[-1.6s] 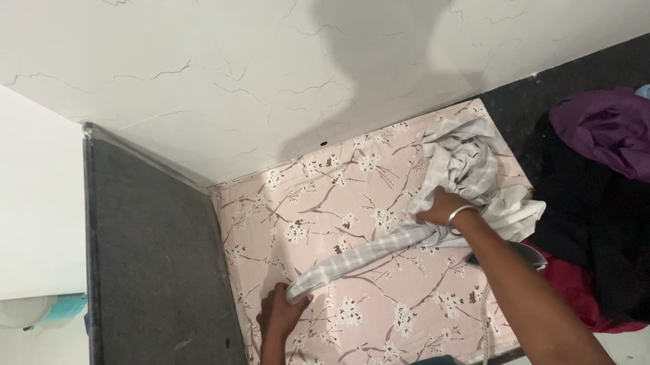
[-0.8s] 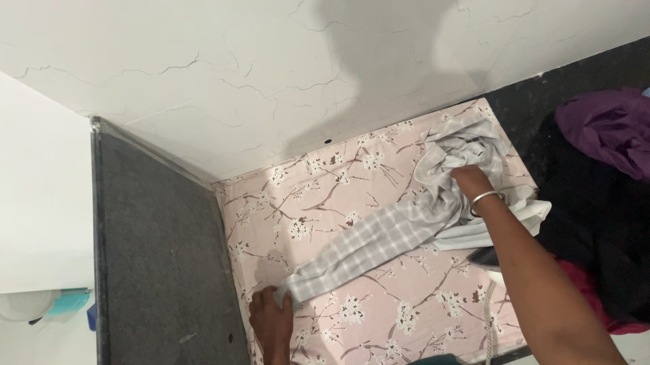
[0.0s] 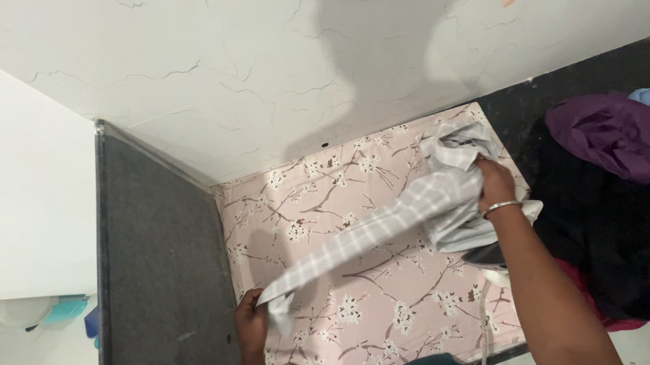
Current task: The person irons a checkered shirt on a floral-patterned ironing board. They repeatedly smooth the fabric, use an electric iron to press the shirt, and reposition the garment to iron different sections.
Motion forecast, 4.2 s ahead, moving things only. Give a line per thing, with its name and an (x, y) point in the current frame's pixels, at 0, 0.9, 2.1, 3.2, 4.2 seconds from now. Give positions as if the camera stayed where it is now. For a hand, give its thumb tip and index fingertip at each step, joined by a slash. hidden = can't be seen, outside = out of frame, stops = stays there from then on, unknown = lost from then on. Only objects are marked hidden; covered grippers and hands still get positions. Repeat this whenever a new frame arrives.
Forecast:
grey and white checkered shirt: (452, 191) (453, 196) (434, 192) (425, 183) (445, 178)
left hand: (265, 297)/(268, 291) (276, 325)/(271, 331) (299, 274)/(285, 266) (325, 277)/(295, 259) (318, 270)/(286, 257)
right hand: (482, 160)/(470, 158) (489, 161)/(501, 166) (411, 222)/(410, 222) (420, 193)/(426, 204) (402, 166)/(412, 136)

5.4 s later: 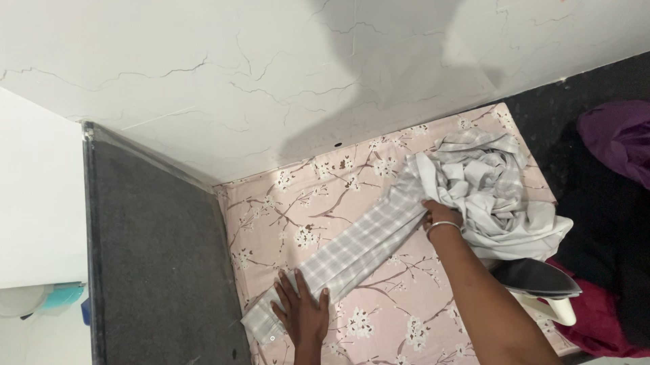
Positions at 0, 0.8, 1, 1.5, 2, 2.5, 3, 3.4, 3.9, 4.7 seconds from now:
left hand: (325, 291)/(294, 271) (327, 295)/(307, 270) (327, 296)/(298, 274) (320, 308)/(299, 298) (284, 323)/(290, 328) (277, 333)/(276, 341) (272, 323)/(259, 333) (269, 320)/(261, 326) (268, 324)/(260, 333) (336, 298)/(319, 278)
right hand: (423, 201)/(431, 204) (364, 259)/(357, 232) (390, 230)/(391, 203) (414, 249)/(424, 235) (429, 211)/(431, 215) (423, 219)/(432, 224) (433, 217)/(436, 219) (433, 210)/(439, 213) (429, 219)/(434, 218) (402, 250)/(395, 226)

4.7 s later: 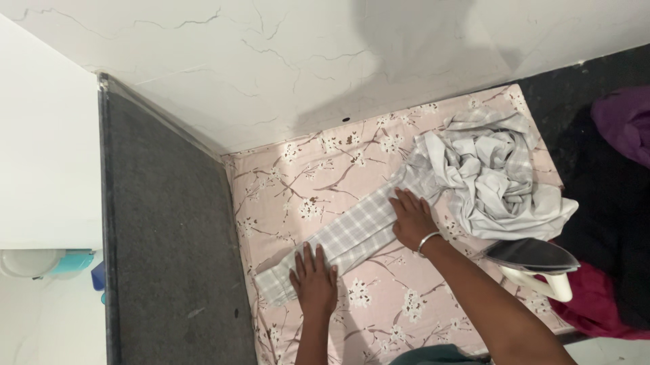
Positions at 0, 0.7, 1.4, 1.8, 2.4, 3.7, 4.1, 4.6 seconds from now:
grey and white checkered shirt: (452, 176) (466, 172) (472, 164) (456, 150) (448, 175) (447, 170) stops
left hand: (332, 264)/(317, 245) (317, 271)/(312, 264) (291, 249)/(288, 244) (258, 241)/(263, 237) (291, 282)/(287, 267) (307, 263)/(285, 247) (318, 261)/(283, 245) (331, 249)/(309, 233)
right hand: (399, 222)/(393, 199) (424, 182)/(417, 180) (431, 170)/(425, 162) (440, 171)/(434, 159) (430, 203)/(429, 200) (408, 192)/(403, 187) (406, 170)/(396, 158) (364, 204)/(365, 201)

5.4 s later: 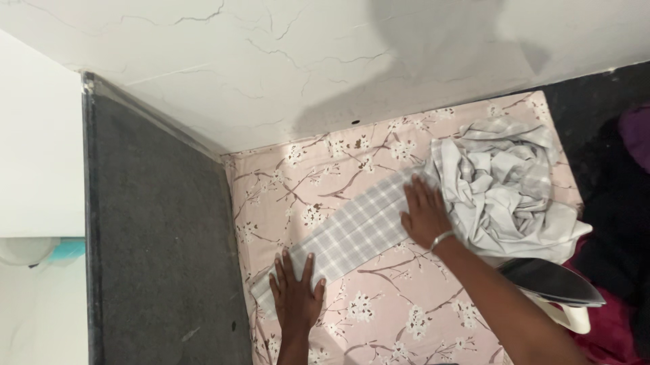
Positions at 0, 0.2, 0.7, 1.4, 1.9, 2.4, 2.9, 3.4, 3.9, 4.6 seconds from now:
electric iron with white handle: (552, 288) (552, 288) (552, 288) (520, 283) (403, 243) (398, 215) (396, 201) (409, 208) (416, 195) (421, 197)
left hand: (322, 280)/(309, 253) (326, 286)/(324, 267) (319, 283)/(295, 261) (323, 279)/(305, 258) (336, 272)/(314, 246) stops
right hand: (404, 213)/(410, 185) (423, 263)/(424, 239) (568, 346)/(576, 345) (523, 288)/(528, 288) (393, 236)/(404, 229) (390, 205)/(404, 204) (388, 190)/(402, 191) (404, 197)/(417, 197) (412, 179)/(426, 181) (419, 181)/(432, 185)

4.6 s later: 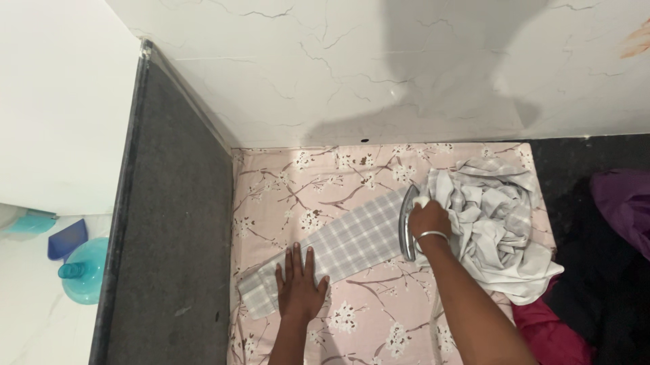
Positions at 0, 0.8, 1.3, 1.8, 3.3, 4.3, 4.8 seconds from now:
electric iron with white handle: (416, 219) (415, 213) (415, 224) (401, 249) (368, 251) (332, 254) (336, 273)
right hand: (416, 204)/(426, 210) (416, 196)/(426, 204) (413, 210)/(423, 213) (395, 242)/(405, 241) (360, 248)/(370, 244) (324, 254)/(338, 251) (333, 281)/(341, 271)

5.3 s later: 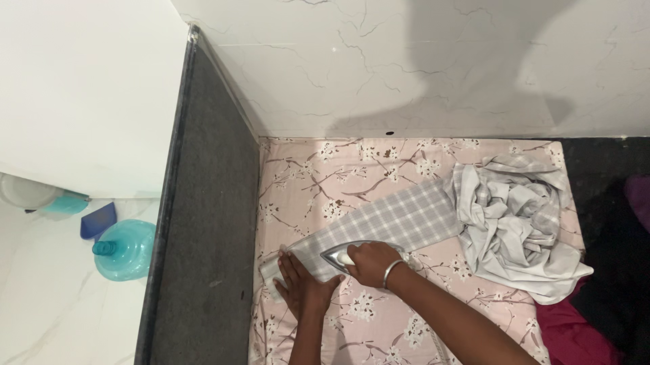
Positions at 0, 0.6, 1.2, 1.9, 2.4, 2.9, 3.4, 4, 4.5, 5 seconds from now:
electric iron with white handle: (353, 259) (341, 256) (326, 276) (311, 270) (317, 275) (322, 261) (366, 244) (372, 249) (381, 232) (396, 234)
left hand: (344, 280)/(287, 253) (326, 305)/(280, 273) (325, 310)/(281, 274) (319, 315)/(282, 274) (320, 314)/(282, 274) (317, 312)/(286, 274) (332, 287)/(311, 254) stops
right hand: (349, 268)/(357, 258) (331, 261)/(342, 256) (317, 283)/(327, 274) (302, 274)/(312, 269) (312, 281)/(321, 274) (315, 259)/(327, 257) (360, 237)/(373, 238) (366, 242)/(379, 244) (377, 221)/(389, 224) (391, 221)/(403, 225)

